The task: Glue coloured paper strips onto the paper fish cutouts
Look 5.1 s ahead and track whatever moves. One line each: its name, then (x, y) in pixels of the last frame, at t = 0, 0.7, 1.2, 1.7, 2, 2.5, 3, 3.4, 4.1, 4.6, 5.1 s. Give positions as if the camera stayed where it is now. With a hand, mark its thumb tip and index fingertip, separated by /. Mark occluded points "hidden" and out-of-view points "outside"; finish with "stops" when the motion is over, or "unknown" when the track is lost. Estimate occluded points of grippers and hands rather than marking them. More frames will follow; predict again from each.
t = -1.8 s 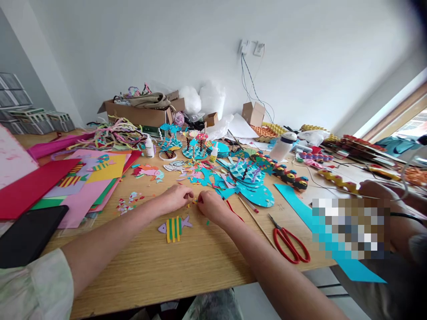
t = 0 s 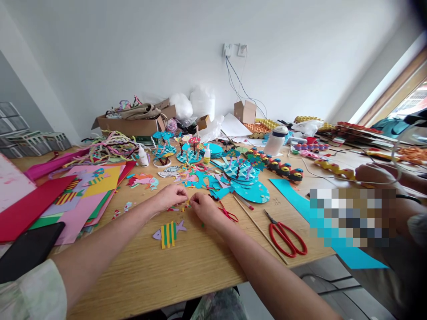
yellow paper strip: (187, 204) (185, 209) (178, 225) (177, 232) (177, 231) (177, 233) (176, 233) (176, 233) (176, 232) (175, 231) hidden
left hand: (187, 200)/(187, 202) (193, 208)/(183, 210) (180, 223)/(178, 228) (174, 223)/(176, 227) (175, 222)/(177, 226) (176, 222)/(178, 226) (175, 222)/(178, 225) (176, 223)/(178, 226) (176, 222)/(178, 225) (175, 215)/(181, 218) (170, 241)/(184, 235)
right hand: (191, 202)/(189, 205) (190, 212)/(185, 212) (183, 229)/(179, 230) (180, 231)/(177, 234) (179, 231)/(177, 234) (180, 232)/(180, 237) (180, 233)/(180, 237) (178, 233)/(178, 237) (183, 232)/(175, 236) (183, 231)/(176, 234) (185, 229)/(179, 231)

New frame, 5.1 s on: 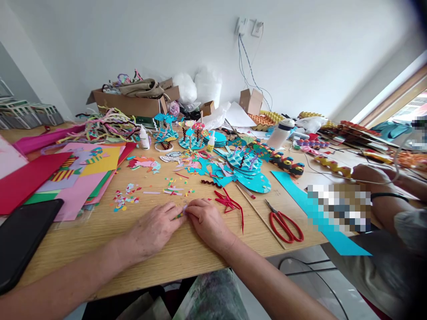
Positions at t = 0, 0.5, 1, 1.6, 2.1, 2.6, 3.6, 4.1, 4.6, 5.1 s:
glue bottle with yellow label: (211, 142) (211, 142) (211, 142) (211, 142) (211, 142) (211, 142) (211, 142) (215, 131) (210, 206) (206, 211)
left hand: (174, 224)/(187, 219) (167, 224)/(183, 220) (168, 225)/(183, 219) (165, 218)/(179, 218) (174, 215)/(177, 224) (170, 214)/(180, 218) (160, 198)/(163, 210) (156, 197)/(160, 205) (155, 208)/(167, 211) (166, 221)/(180, 221)
right hand: (189, 213)/(183, 214) (189, 211)/(182, 213) (188, 214)/(182, 216) (188, 214)/(186, 218) (185, 217)/(187, 220) (188, 209)/(188, 214) (211, 150)/(215, 147) (210, 139)/(215, 138) (213, 212)/(210, 207) (208, 213)/(205, 208)

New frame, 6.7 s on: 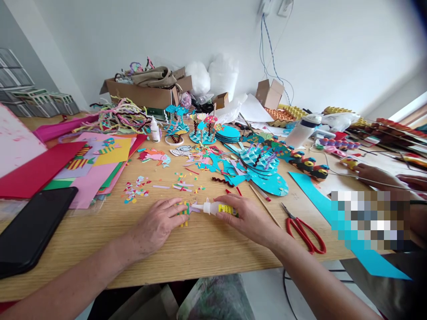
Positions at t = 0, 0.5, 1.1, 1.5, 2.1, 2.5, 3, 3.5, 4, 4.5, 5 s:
glue bottle with yellow label: (220, 209) (217, 211) (214, 210) (215, 214) (212, 209) (214, 211) stops
right hand: (219, 212)/(213, 203) (216, 217)/(211, 207) (211, 215)/(209, 207) (213, 218)/(215, 212) (211, 213)/(213, 210) (211, 215)/(213, 211) (213, 218)/(213, 211) (213, 220)/(210, 213) (214, 218)/(208, 209) stops

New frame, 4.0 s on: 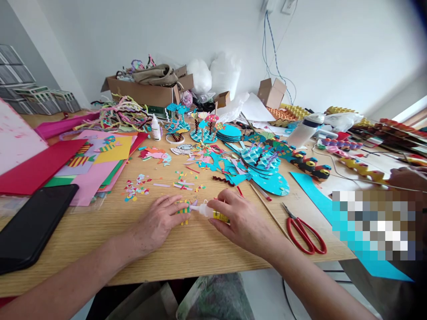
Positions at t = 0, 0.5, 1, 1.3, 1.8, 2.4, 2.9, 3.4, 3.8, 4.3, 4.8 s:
glue bottle with yellow label: (214, 212) (213, 215) (213, 212) (214, 209) (211, 212) (210, 208) (199, 197) stops
right hand: (214, 217)/(208, 207) (213, 219)/(208, 212) (211, 217)/(206, 210) (212, 214)/(207, 206) (210, 217)/(206, 210) (211, 215)/(207, 206) (197, 205)/(196, 198) (192, 200)/(193, 193) stops

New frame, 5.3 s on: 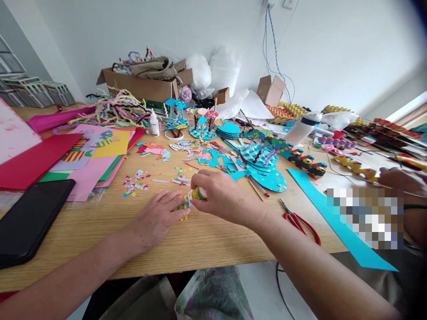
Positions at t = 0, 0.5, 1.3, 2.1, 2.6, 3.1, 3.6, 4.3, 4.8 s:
glue bottle with yellow label: (198, 193) (206, 191) (214, 208) (212, 208) (212, 206) (212, 207) (233, 192) (229, 129) (224, 134)
left hand: (170, 214)/(190, 214) (172, 213)/(190, 213) (175, 212)/(190, 213) (174, 212)/(190, 213) (175, 212)/(191, 213) (174, 212)/(191, 213) (172, 212)/(190, 213) (172, 205)/(192, 206) (148, 166)/(152, 168)
right hand: (191, 198)/(193, 192) (204, 197)/(203, 188) (213, 212)/(214, 206) (212, 213)/(211, 207) (215, 210)/(209, 204) (215, 211)/(210, 206) (235, 201)/(230, 187) (224, 132)/(228, 130) (222, 140)/(226, 138)

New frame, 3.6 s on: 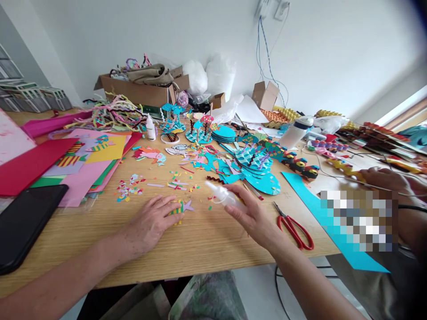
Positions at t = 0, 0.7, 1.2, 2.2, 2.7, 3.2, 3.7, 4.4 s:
glue bottle with yellow label: (225, 196) (224, 134) (220, 139) stops
short yellow paper strip: hidden hidden (158, 196) (168, 192) (173, 190) (181, 184) (194, 187) (192, 198)
left hand: (165, 217)/(183, 218) (165, 210)/(185, 210) (141, 171)/(146, 173) (155, 198)/(158, 203) (163, 189)/(166, 195) (179, 181)/(180, 182) (187, 176)/(180, 182) (196, 196)/(186, 199)
right hand: (226, 205)/(223, 191) (219, 137)/(223, 134) (217, 144)/(221, 142) (189, 184)/(185, 187) (177, 195)/(177, 195) (186, 186)/(185, 190) (195, 183)/(194, 184) (192, 204)/(190, 207)

